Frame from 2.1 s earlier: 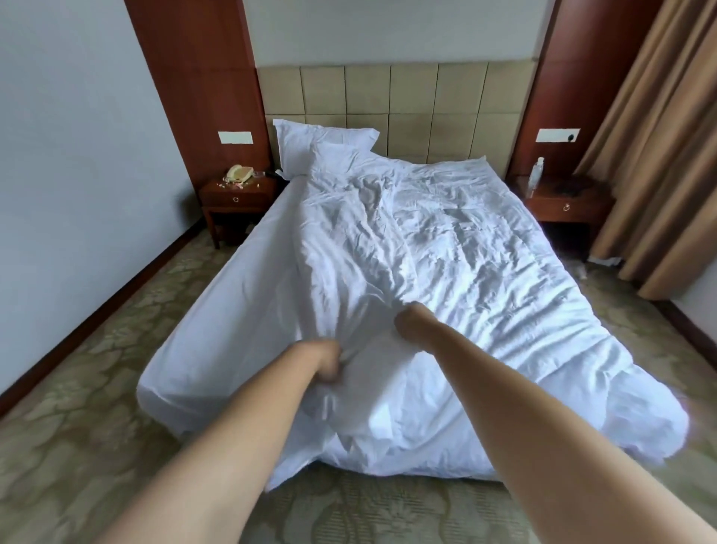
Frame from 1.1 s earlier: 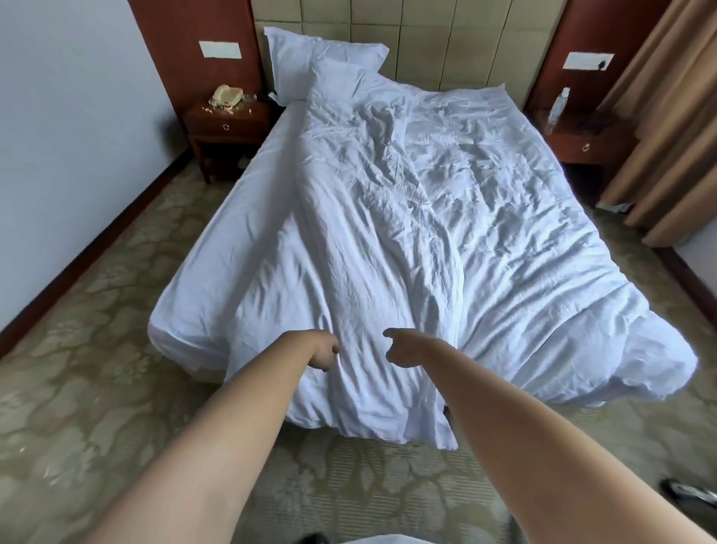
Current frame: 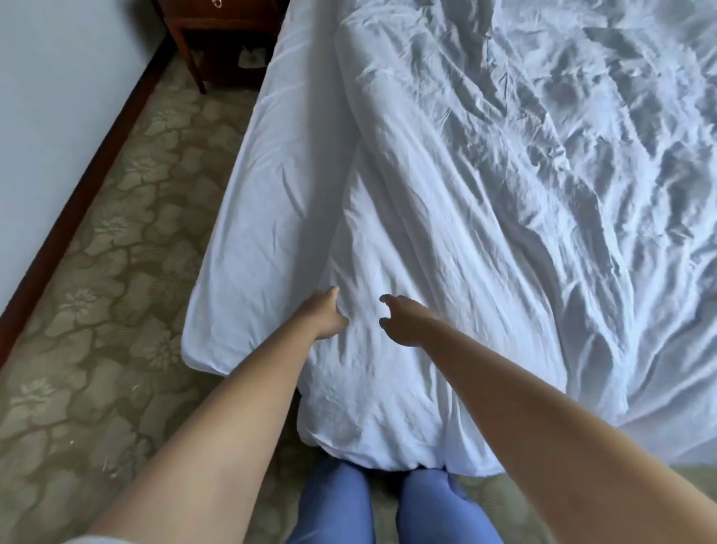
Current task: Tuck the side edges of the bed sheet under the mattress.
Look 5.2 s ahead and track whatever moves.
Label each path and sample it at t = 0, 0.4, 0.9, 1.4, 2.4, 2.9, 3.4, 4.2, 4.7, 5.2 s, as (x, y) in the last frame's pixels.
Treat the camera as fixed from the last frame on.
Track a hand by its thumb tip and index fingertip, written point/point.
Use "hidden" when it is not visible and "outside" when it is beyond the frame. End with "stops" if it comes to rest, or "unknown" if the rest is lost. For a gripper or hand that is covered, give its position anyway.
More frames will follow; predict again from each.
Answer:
white duvet: (521, 196) (490, 212) (531, 210) (588, 243) (515, 235) (533, 222) (522, 236) (651, 301) (553, 267) (497, 279)
left hand: (349, 318)/(333, 282) (360, 307)/(329, 276) (335, 291)/(340, 282) (370, 306)/(355, 293) (374, 329)/(376, 326) (342, 386)/(334, 388) (357, 427)/(361, 356) (412, 431)/(418, 462) (361, 462)/(353, 445) (374, 404)/(340, 383)
right hand: (382, 314)/(382, 293) (370, 315)/(372, 294) (390, 309)/(400, 267) (430, 337)/(437, 314) (403, 357)/(418, 319) (429, 394)/(416, 377) (421, 385)/(406, 354) (471, 433)/(464, 401) (441, 459)/(429, 423) (403, 443)/(399, 409)

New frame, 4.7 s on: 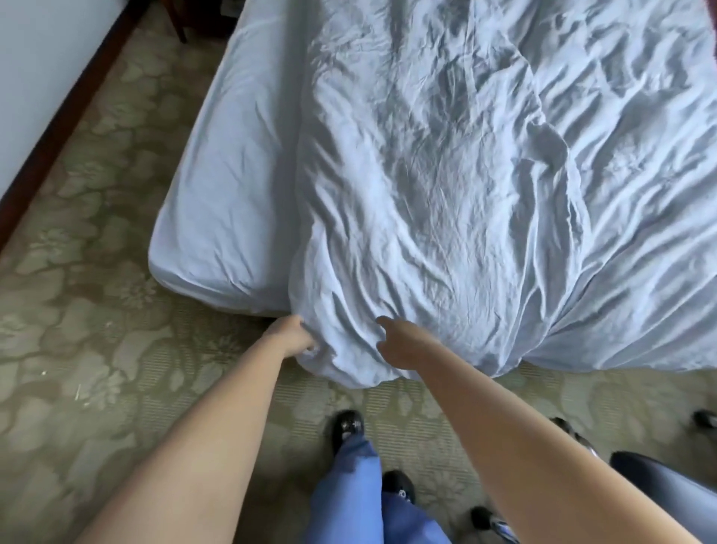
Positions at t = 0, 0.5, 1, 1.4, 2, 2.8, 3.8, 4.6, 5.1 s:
white duvet: (493, 163) (449, 190) (448, 181) (514, 208) (512, 155) (512, 155) (512, 155) (494, 174) (528, 142)
left hand: (312, 344)/(307, 335) (331, 308)/(303, 295) (359, 265)/(359, 278) (366, 337)/(381, 338) (320, 512)/(306, 504) (430, 348)/(428, 316) (550, 256)/(537, 248) (496, 238)/(484, 206) (525, 214)/(534, 216)
right hand: (384, 339)/(378, 315) (354, 335)/(354, 311) (348, 319)/(362, 301) (390, 331)/(398, 338) (394, 474)/(386, 449) (510, 367)/(498, 324) (589, 251)/(581, 230) (547, 237)/(538, 221) (527, 178)/(502, 202)

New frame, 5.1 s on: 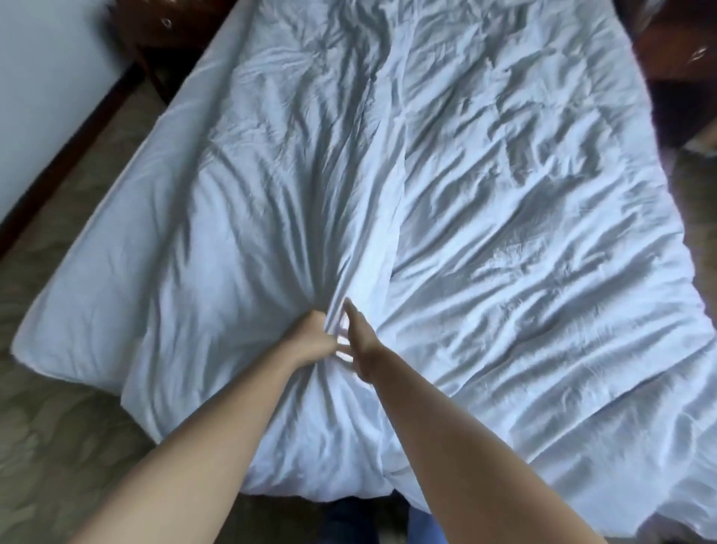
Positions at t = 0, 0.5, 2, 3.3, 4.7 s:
white duvet: (420, 230) (412, 243) (419, 232) (419, 232) (434, 239)
left hand: (330, 341)/(335, 345) (345, 374)/(353, 364) (326, 380)/(346, 357) (540, 377)/(538, 346) (636, 408)/(603, 394)
right hand: (342, 298)/(337, 314) (345, 370)/(328, 380) (373, 386)/(388, 366) (607, 371)/(597, 350) (658, 422)/(715, 431)

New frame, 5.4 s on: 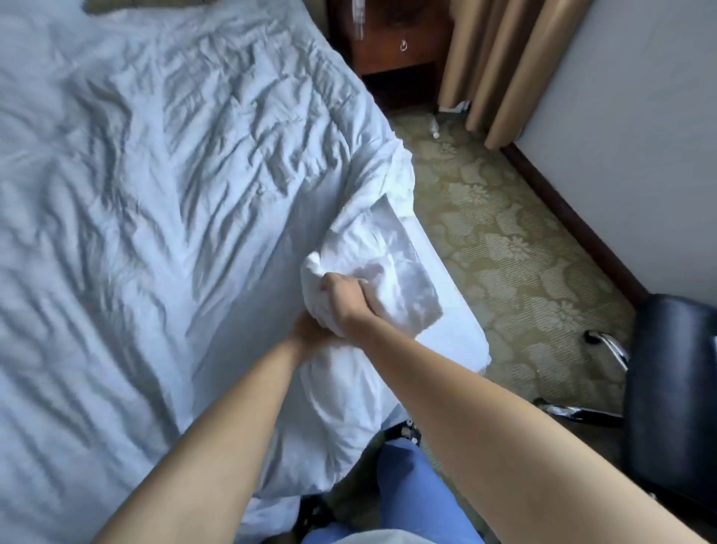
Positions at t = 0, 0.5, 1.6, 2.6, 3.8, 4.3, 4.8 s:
white duvet: (196, 241) (178, 252) (156, 270) (178, 244) (153, 280) (166, 289) (126, 324)
left hand: (353, 329)/(335, 318) (247, 355)/(261, 342) (156, 379)/(168, 376) (212, 313)/(218, 305) (45, 479)/(45, 473) (56, 531)/(67, 482) outside
right hand: (329, 284)/(317, 290) (340, 284)/(399, 278) (162, 401)/(197, 371) (230, 393)/(241, 379) outside/(95, 517) outside outside

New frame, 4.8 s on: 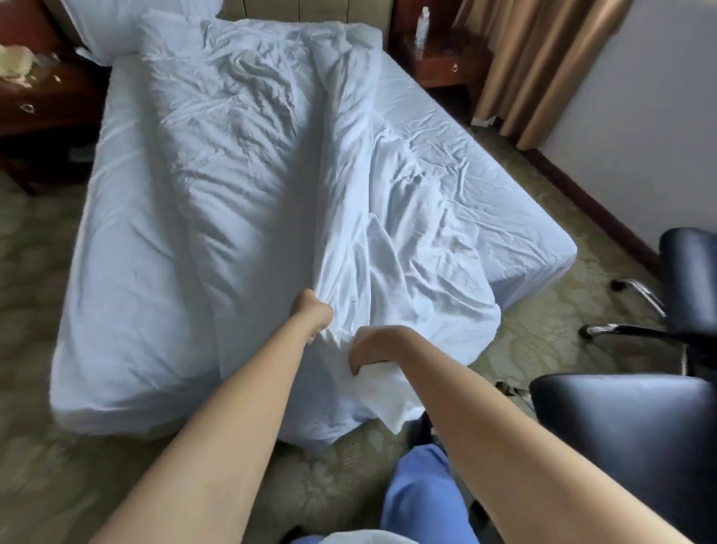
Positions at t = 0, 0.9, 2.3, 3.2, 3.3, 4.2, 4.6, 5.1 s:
white duvet: (325, 213) (290, 250) (350, 276) (348, 290) (352, 287) (354, 305) (356, 303) (360, 287)
left hand: (317, 309)/(307, 295) (264, 388)/(250, 374) (353, 422)/(320, 397) (370, 440)/(353, 434) (365, 451)/(355, 441) (247, 482)/(276, 449) (367, 463)/(372, 464) (349, 404)/(349, 403)
right hand: (352, 370)/(358, 365) (267, 454)/(290, 434) (431, 401)/(421, 392) (413, 378)/(413, 369) (418, 376)/(417, 366) (363, 406)/(370, 408) (364, 418)/(378, 419) (417, 376)/(403, 382)

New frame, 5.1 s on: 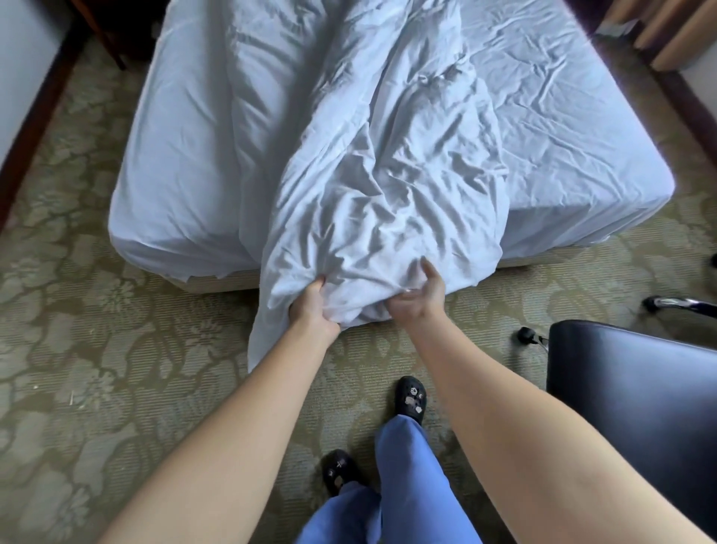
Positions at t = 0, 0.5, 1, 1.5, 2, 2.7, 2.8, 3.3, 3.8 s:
white duvet: (364, 151) (368, 148) (359, 171) (365, 189) (367, 123) stops
left hand: (331, 271)/(334, 275) (319, 271)/(315, 275) (283, 314)/(285, 322) (290, 374)/(302, 393) (305, 340)/(307, 338) (303, 220)/(306, 216) (307, 201)/(319, 199) (325, 128)/(337, 130) (466, 88)/(470, 96)
right hand: (404, 258)/(390, 265) (452, 214)/(455, 228) (452, 270)/(432, 289) (445, 349)/(444, 357) (399, 342)/(406, 331) (361, 222)/(369, 214) (365, 206)/(371, 206) (379, 139)/(384, 142) (512, 116)/(507, 112)

